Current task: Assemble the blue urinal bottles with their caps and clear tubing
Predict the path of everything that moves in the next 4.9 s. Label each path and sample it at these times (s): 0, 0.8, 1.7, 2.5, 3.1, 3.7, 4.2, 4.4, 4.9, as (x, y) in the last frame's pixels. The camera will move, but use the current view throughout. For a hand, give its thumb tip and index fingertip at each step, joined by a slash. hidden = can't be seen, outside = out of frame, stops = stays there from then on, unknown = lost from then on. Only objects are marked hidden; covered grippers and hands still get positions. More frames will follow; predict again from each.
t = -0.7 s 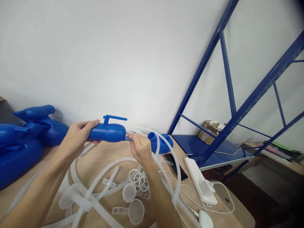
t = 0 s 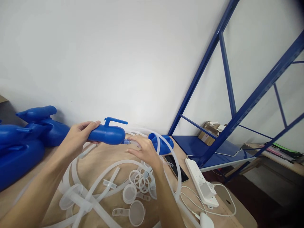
small blue funnel attachment: (107, 134) (116, 149) (99, 159) (88, 156) (83, 142) (80, 134) (94, 130) (96, 125) (111, 136)
small blue urinal bottle: (161, 144) (161, 144) (161, 144) (161, 144) (161, 144) (160, 145) (173, 119) (179, 106) (132, 116)
clear tube with cap: (176, 160) (175, 160) (166, 161) (172, 163) (168, 156) (148, 154) stops
left hand: (103, 121)/(103, 127) (114, 144)/(115, 136) (107, 164)/(102, 148) (91, 162)/(85, 141) unknown
right hand: (125, 149)/(126, 139) (130, 155)/(123, 156) (120, 167)/(121, 168) (110, 162)/(126, 168) (125, 154)/(134, 166) (166, 130)/(164, 133) unknown

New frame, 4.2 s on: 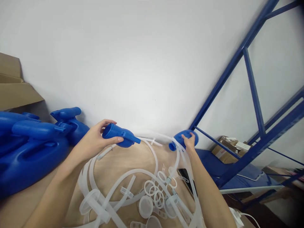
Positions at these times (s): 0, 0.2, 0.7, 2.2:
small blue funnel attachment: (121, 136) (122, 132) (132, 143) (130, 128)
small blue urinal bottle: (190, 131) (198, 118) (157, 126) (130, 145)
left hand: (124, 136)/(117, 124) (125, 134)/(117, 122) (128, 126)/(129, 136) (123, 143)/(122, 143)

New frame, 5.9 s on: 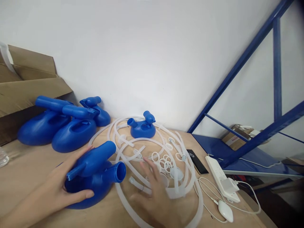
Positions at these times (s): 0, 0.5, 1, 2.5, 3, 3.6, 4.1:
large blue urinal bottle: (90, 187) (74, 195) (76, 193) (88, 176) stops
large blue funnel attachment: (93, 160) (75, 173) (89, 156) (147, 138) (144, 139) stops
white plastic ring: hidden hidden hidden (160, 132) (155, 135) (158, 140) (156, 140)
left hand: (92, 180)/(94, 143) (73, 180)/(77, 157) (93, 164)/(87, 151) (145, 149)/(148, 133) (144, 150)/(146, 133) stops
right hand: (131, 193)/(139, 161) (93, 187)/(103, 161) (96, 185)/(103, 157) (158, 131)/(156, 132) (157, 134)/(150, 125) (158, 141)/(149, 133) (173, 128)/(161, 118)

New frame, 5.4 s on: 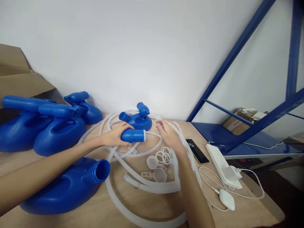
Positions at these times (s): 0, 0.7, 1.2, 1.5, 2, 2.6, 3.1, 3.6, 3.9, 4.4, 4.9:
large blue urinal bottle: (66, 189) (66, 189) (66, 189) (64, 188) (74, 186) (72, 186) (68, 190) (65, 195) (63, 196) (67, 193) (60, 193)
white plastic ring: (144, 136) (139, 143) stops
white plastic ring: hidden (158, 146) (114, 160) (106, 168) (112, 168) (111, 171) (108, 181) (102, 187) (104, 188) (109, 156) (111, 154)
clear tube with cap: (132, 153) (132, 153) hidden hidden hidden hidden hidden hidden hidden hidden (119, 127)
left hand: (132, 145)/(134, 130) (126, 145)/(133, 131) (65, 177)/(92, 147) (68, 176)/(81, 155) (75, 172)/(88, 157) (78, 171)/(90, 158) (74, 179)/(90, 166) (68, 179)/(82, 170) (70, 182)/(84, 170) (78, 171)/(84, 164) (71, 171)/(78, 161)
right hand: (158, 124)/(154, 124) (157, 143)/(156, 143) (116, 152)/(109, 150) (112, 163)/(99, 154) (104, 185)/(105, 154) (106, 177)/(98, 160) (96, 197)/(95, 180) (95, 203)/(85, 204) (96, 197)/(94, 194) (104, 153)/(99, 140) (111, 139)/(111, 135)

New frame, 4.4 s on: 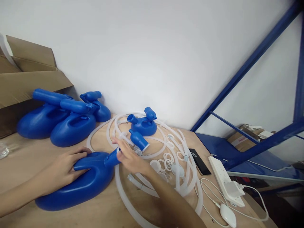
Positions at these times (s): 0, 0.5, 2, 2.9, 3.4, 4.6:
clear tube with cap: hidden (126, 128) (142, 128) (154, 138) (150, 132) (146, 131)
left hand: (89, 164)/(93, 158) (83, 163)/(89, 155) stops
right hand: (115, 150)/(111, 137) (118, 138)/(118, 134) (106, 173)/(116, 152) (111, 152)/(113, 144) (106, 167)/(109, 135) (116, 159)/(126, 140)

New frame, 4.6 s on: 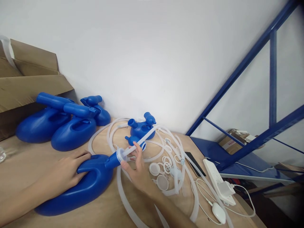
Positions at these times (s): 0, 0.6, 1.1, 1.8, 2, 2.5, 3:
large blue urinal bottle: (80, 185) (83, 181) (85, 177) (84, 181) (83, 181) (81, 178) (80, 176)
white plastic ring: (119, 156) (120, 161) (121, 166) stops
clear tube with cap: (147, 135) (141, 132) (143, 135) (145, 135) (144, 135) (143, 135) (139, 132)
right hand: (121, 162)/(129, 144) (109, 162)/(110, 154) (110, 172)/(112, 164) (111, 167)/(114, 164) (112, 166)/(114, 164) (112, 166)/(111, 155) (113, 166)/(111, 160)

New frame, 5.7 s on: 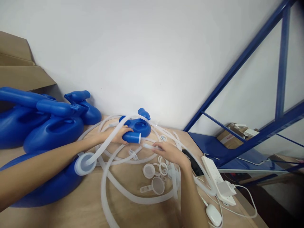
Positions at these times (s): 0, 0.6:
right hand: (151, 149)/(151, 151) (159, 148)/(152, 145)

